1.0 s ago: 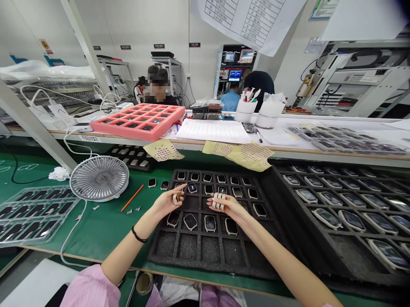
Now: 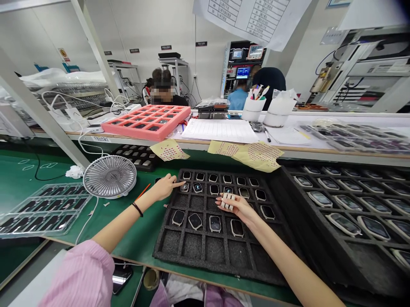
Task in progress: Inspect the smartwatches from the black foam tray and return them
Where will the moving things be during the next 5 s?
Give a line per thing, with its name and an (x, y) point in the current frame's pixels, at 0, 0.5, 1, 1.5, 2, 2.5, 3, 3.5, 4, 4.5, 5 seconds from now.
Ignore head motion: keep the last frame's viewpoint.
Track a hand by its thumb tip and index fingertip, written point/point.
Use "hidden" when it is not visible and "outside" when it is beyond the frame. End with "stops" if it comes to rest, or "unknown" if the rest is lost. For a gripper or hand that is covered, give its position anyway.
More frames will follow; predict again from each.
stack of three silver smartwatches: (227, 202) (230, 201) (236, 199) (246, 193) (248, 192) (248, 193) (247, 195) (245, 196) (237, 200) (212, 203) (208, 200)
left hand: (171, 186)/(185, 182) (174, 189)/(187, 185) (185, 189)/(198, 188) (197, 185)/(208, 183) (219, 189)/(230, 188) (211, 185)/(218, 188) (212, 188)/(216, 190) (211, 188)/(215, 190) (211, 186)/(215, 190) (210, 186)/(214, 189) (208, 187)/(209, 189)
right hand: (222, 200)/(221, 195) (225, 199)/(223, 194) (232, 196)/(229, 191) (242, 190)/(240, 185) (245, 188)/(242, 183) (243, 188)/(242, 184) (242, 191)/(240, 186) (240, 193)/(239, 188) (234, 193)/(230, 192) (205, 199)/(208, 196) (202, 196)/(205, 194)

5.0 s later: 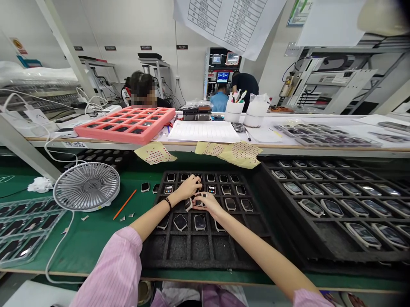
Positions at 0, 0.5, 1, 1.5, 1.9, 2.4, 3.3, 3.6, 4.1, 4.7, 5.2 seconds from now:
stack of three silver smartwatches: (198, 201) (206, 200) (208, 204) (207, 202) (202, 202) (202, 202) (201, 203) stops
left hand: (197, 188)/(198, 190) (197, 186)/(199, 190) (198, 186)/(199, 190) (197, 186)/(199, 191) (198, 186)/(199, 191) (197, 187)/(198, 191) (198, 188)/(198, 192) (198, 189)/(198, 192) (197, 188)/(198, 192) (197, 186)/(199, 191) (177, 210)/(176, 198)
right hand: (192, 197)/(195, 195) (207, 192)/(205, 193) (207, 197)/(204, 196) (210, 203)/(205, 200) (209, 217)/(203, 213) (194, 251)/(206, 246) (187, 204)/(183, 205) (197, 199)/(195, 196) (198, 202)/(194, 202) (201, 195)/(198, 195) (204, 193)/(201, 192)

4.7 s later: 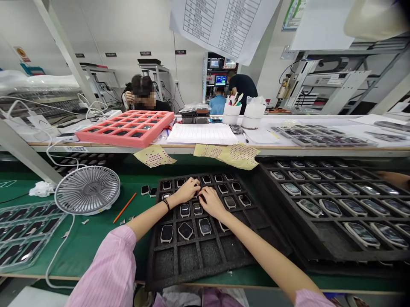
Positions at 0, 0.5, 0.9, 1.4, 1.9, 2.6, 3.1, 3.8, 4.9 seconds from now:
stack of two silver smartwatches: (237, 201) (237, 201) (237, 201) (237, 201) (238, 205) (253, 200) (255, 204) (199, 230) (174, 225)
left hand: (196, 189)/(198, 193) (176, 213)/(175, 201) (162, 224)/(156, 211) (174, 206)/(172, 193) (235, 213)/(236, 203) (250, 207)/(251, 196) (255, 213)/(257, 199) (151, 216)/(151, 215) (177, 239)/(182, 240)
right hand: (200, 198)/(198, 198) (203, 196)/(200, 194) (249, 207)/(253, 202) (251, 217)/(257, 211) (254, 216)/(257, 209) (254, 217)/(257, 209) (266, 215)/(262, 207) (204, 223)/(199, 215) (187, 223)/(178, 217)

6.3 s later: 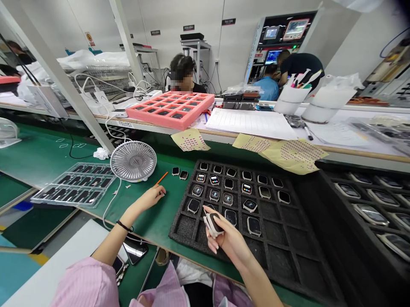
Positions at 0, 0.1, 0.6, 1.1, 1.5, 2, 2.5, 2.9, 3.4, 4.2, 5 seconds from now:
stack of two silver smartwatches: (213, 224) (215, 223) (217, 223) (213, 231) (218, 221) (223, 227) (233, 230) (245, 230) (253, 233) (260, 236) (269, 241)
left hand: (164, 194)/(166, 195) (164, 194)/(165, 195) (207, 228)/(211, 232) (210, 232)/(211, 225) (216, 229)/(218, 210) (224, 234)/(235, 214) (214, 207)/(216, 185) (196, 200)/(200, 186) (214, 203)/(217, 191) (229, 211)/(232, 199) (252, 212)/(257, 207)
right hand: (213, 216)/(202, 205) (215, 215)/(204, 204) (213, 214)/(201, 208) (212, 219)/(206, 223) (217, 216)/(217, 201) (226, 226)/(220, 204) (235, 235)/(228, 219) (249, 232)/(242, 217) (259, 235)/(251, 221) (268, 238)/(260, 224) (280, 245)/(270, 228)

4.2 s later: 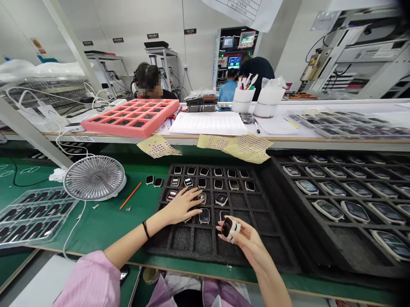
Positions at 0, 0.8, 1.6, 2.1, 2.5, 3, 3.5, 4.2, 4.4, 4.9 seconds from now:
stack of two silver smartwatches: (231, 229) (238, 232) (240, 231) (238, 229) (244, 207) (242, 197) (246, 200) stops
left hand: (201, 211)/(204, 199) (222, 208)/(227, 202) (207, 183)/(203, 176) stops
right hand: (231, 229)/(227, 218) (241, 233)/(235, 220) (242, 233)/(237, 220) (240, 231)/(234, 218) (245, 201)/(238, 199) (242, 189)/(239, 189) (246, 185)/(243, 177) (209, 183)/(204, 176) (209, 183)/(204, 176) (239, 171)/(235, 167)

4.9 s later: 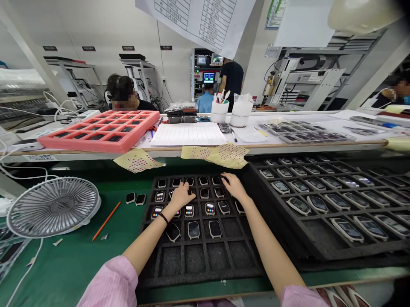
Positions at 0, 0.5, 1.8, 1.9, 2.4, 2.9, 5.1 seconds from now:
orange stick: (106, 221) (106, 221) (106, 221) (106, 221) (106, 221) (113, 212) (150, 225)
left hand: (192, 194)/(189, 190) (192, 194)/(189, 191) (193, 194)/(189, 190) (193, 194)/(190, 190) (139, 196)/(138, 196) (105, 221)/(104, 220) (148, 233)/(152, 231)
right hand: (223, 179)/(219, 175) (231, 179)/(227, 177) (238, 206)/(242, 199) (238, 207)/(242, 200) stops

